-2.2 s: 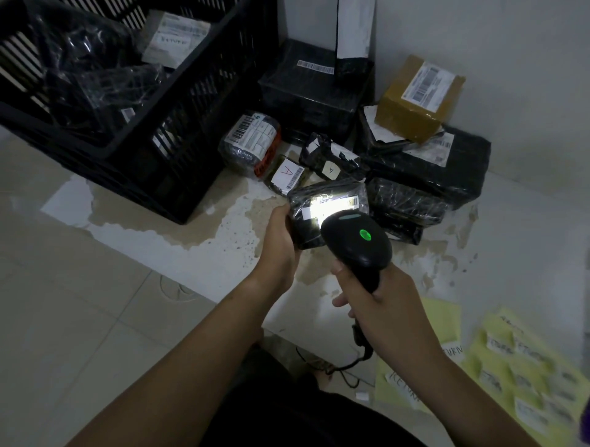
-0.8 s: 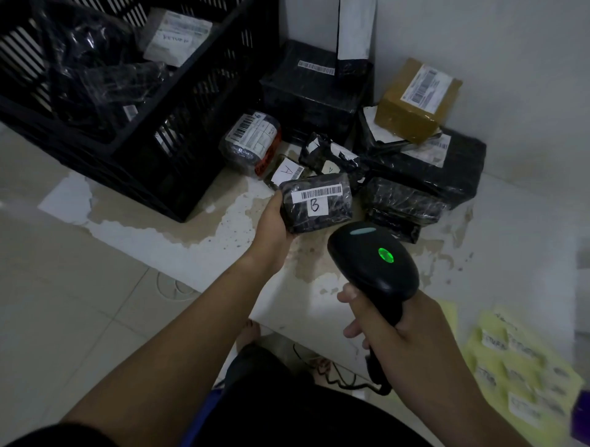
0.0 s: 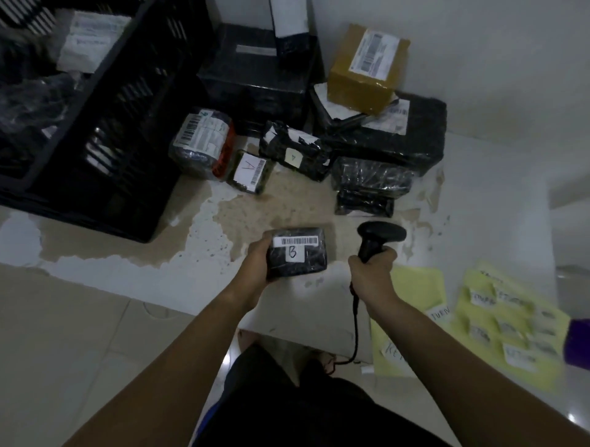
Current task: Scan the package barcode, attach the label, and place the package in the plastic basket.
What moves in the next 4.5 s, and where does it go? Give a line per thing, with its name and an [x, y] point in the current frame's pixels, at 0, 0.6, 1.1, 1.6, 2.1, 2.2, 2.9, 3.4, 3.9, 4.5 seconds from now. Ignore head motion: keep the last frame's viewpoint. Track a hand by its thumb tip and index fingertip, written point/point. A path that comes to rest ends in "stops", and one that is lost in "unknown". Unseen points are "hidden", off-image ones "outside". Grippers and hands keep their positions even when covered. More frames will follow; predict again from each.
small black wrapped package marked B: [297, 252] [309, 258] [302, 257] [303, 258] [305, 260] stops
white RETURN label: [438, 314] [438, 314] [439, 314] [423, 300] [362, 283] [370, 284] [422, 300] [431, 277] [301, 263] [301, 267]
white RETURN label: hidden [423, 341] [423, 341] [402, 302] [347, 294] [354, 295] [406, 308] [409, 306] [399, 302] [399, 302]
left hand: [271, 234]/[289, 237] [297, 232]/[286, 238] [306, 281]/[288, 242] [298, 272]/[276, 233] [290, 266]/[281, 237] [289, 265]/[283, 239] [370, 325]/[384, 297] [382, 305]/[391, 294] [293, 254]/[285, 258] [289, 263]/[284, 266]
right hand: [353, 260]/[372, 250] [389, 257]/[404, 251] [438, 326]/[451, 302] [434, 300]/[436, 303] [370, 277]/[377, 286] [378, 281]/[386, 287] [417, 306]/[432, 300] [435, 280]/[440, 287] [306, 259]/[311, 263] [309, 263]/[312, 264]

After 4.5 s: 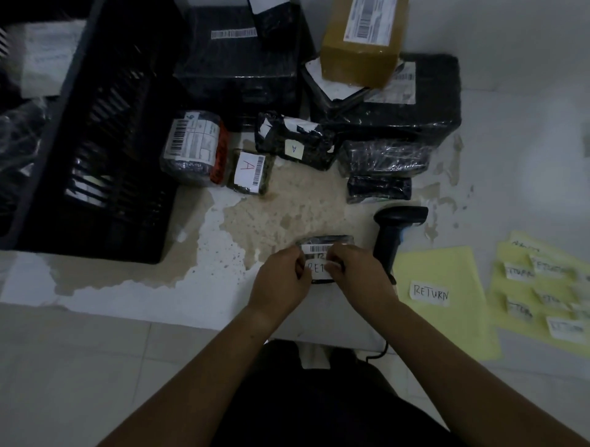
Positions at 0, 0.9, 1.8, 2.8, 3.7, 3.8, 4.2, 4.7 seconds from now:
small black wrapped package marked B: [325, 257] [323, 257] [267, 216] [23, 195] stops
grey wrapped package with red tape: [195, 147] [195, 147] [195, 147] hidden [202, 149] [205, 149] [209, 155] [283, 227]
white RETURN label: [321, 268] [321, 268] [264, 225] [40, 200] [57, 203] [57, 203] [57, 203] hidden
left hand: [307, 267]/[302, 271] [310, 276]/[292, 264] [142, 190]/[145, 169] outside [176, 236]/[185, 228] [193, 206]/[192, 190] [185, 162]/[185, 177] [262, 234]/[246, 199]
right hand: [328, 264]/[331, 264] [331, 272]/[348, 255] [292, 217]/[298, 200] [18, 171]/outside [204, 155]/[206, 126] [205, 145]/[206, 118] [214, 135]/[217, 139] [307, 238]/[312, 219]

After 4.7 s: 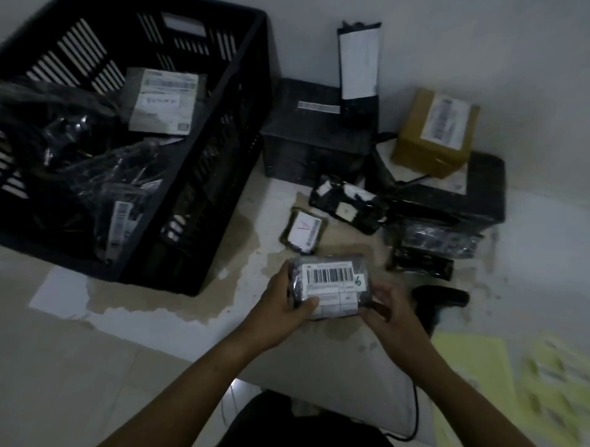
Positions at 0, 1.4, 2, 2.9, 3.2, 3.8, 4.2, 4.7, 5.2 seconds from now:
black handheld barcode scanner: [431, 306] [399, 385] [393, 393] [427, 437] [487, 343] [462, 301] [456, 303] stops
grey wrapped package with red tape: [329, 287] [341, 300] [340, 300] [341, 300] [350, 316] [363, 310] [363, 312] [362, 314] [365, 316]
left hand: [318, 294]/[306, 258] [333, 333]/[324, 283] [338, 335]/[315, 278] [335, 338]/[318, 283] [342, 344]/[328, 288] [358, 336]/[341, 286] [361, 338]/[350, 292] [359, 335]/[349, 286] [359, 339]/[353, 289]
right hand: [358, 306]/[364, 287] [375, 392]/[373, 389] [369, 400]/[370, 406] [394, 446]/outside [467, 345]/[472, 339] [444, 296]/[459, 300] [478, 352]/[489, 341] [468, 386]/[477, 370] [466, 391]/[474, 376]

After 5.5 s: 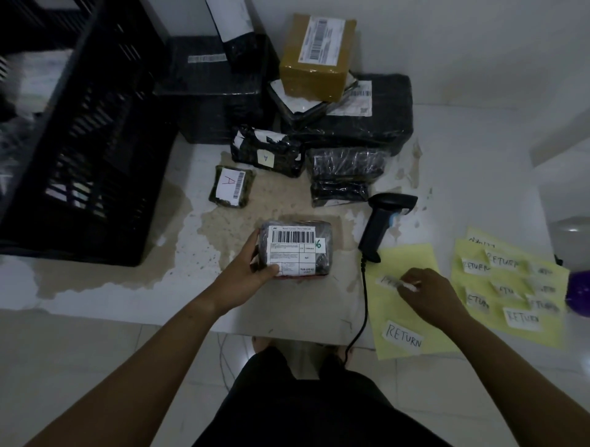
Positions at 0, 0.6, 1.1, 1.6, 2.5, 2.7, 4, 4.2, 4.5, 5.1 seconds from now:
grey wrapped package with red tape: [296, 249] [293, 248] [293, 247] [294, 247] [298, 246] [291, 240] [22, 56] [28, 56] [15, 53] [16, 50]
white RETURN label: [396, 283] [295, 265] [291, 257] [294, 255] [296, 256] [286, 250] [2, 46] [8, 46] outside outside
left hand: [280, 267]/[266, 222] [268, 242]/[269, 221] [274, 255]/[264, 223] [278, 257]/[277, 227] [273, 242]/[262, 224] [261, 228]/[260, 208] outside outside outside outside
right hand: [401, 289]/[402, 288] [299, 262]/[294, 257] [291, 253]/[294, 247] [304, 291]/[303, 248] [311, 239]/[332, 220] [290, 242]/[307, 220] outside/[60, 17] [1, 34]/[64, 19] outside/[40, 0] [118, 147]/[109, 70]

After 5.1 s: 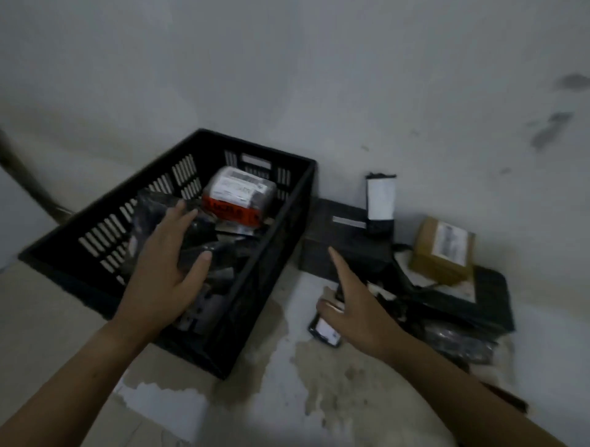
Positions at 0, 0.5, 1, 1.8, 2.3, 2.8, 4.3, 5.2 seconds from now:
black handheld barcode scanner: [497, 423] [497, 423] [497, 423] [492, 417] [507, 433] outside outside outside
brown cardboard box: [443, 251] [443, 251] [446, 249] [395, 400] [390, 401] stops
left hand: [211, 254]/[199, 211] [432, 315]/[428, 286] [433, 260]/[429, 251] [379, 399]/[370, 369] [397, 445]/[350, 367] outside/[365, 371] outside/[358, 371] outside/[361, 369]
right hand: [316, 300]/[330, 246] [486, 368]/[497, 323] [459, 275]/[460, 254] [473, 424]/[506, 420] [486, 443]/[485, 434] outside outside outside

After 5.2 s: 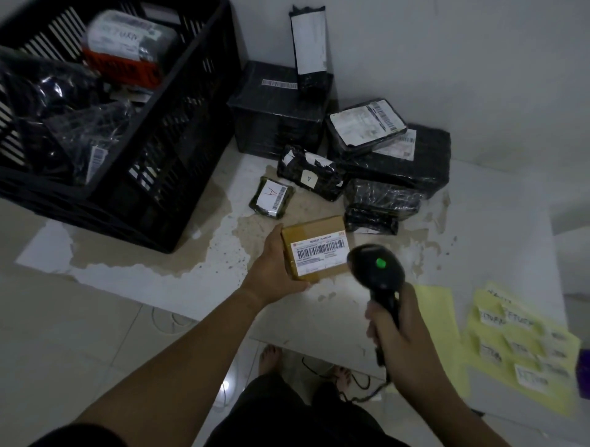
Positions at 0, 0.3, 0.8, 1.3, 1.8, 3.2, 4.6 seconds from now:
black handheld barcode scanner: [381, 286] [429, 254] [421, 241] stops
brown cardboard box: [316, 248] [326, 264] [334, 267] [336, 266] [336, 266] [334, 266] [313, 190]
white RETURN label: [414, 373] [414, 373] [414, 373] [414, 373] [412, 374] [331, 280] [311, 203]
left hand: [316, 286]/[289, 226] [309, 293]/[293, 229] [315, 293]/[309, 234] [311, 295]/[299, 259] [323, 333]/[321, 314] [321, 274]/[315, 272] [263, 185]/[270, 168]
right hand: [367, 302]/[372, 296] [415, 254]/[426, 253] [401, 238]/[427, 243] [424, 356]/[428, 338] [414, 385]/[426, 379] [339, 282]/[346, 268] [339, 213]/[351, 180]

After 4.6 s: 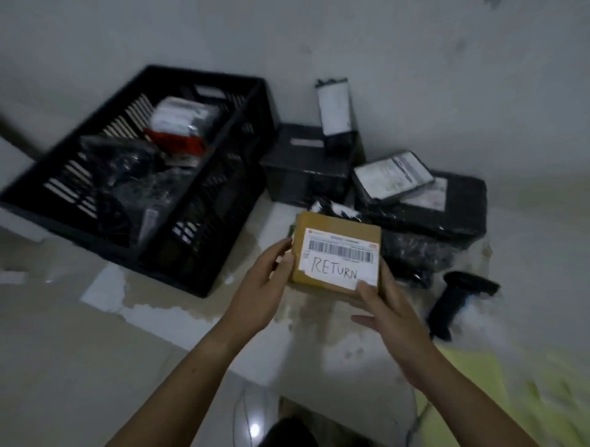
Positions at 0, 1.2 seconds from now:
brown cardboard box: [336, 254] [138, 107]
white RETURN label: [334, 269] [140, 113]
left hand: [288, 251]/[296, 234] [75, 177]/[58, 176]
right hand: [362, 279]/[374, 247] [138, 92]/[134, 79]

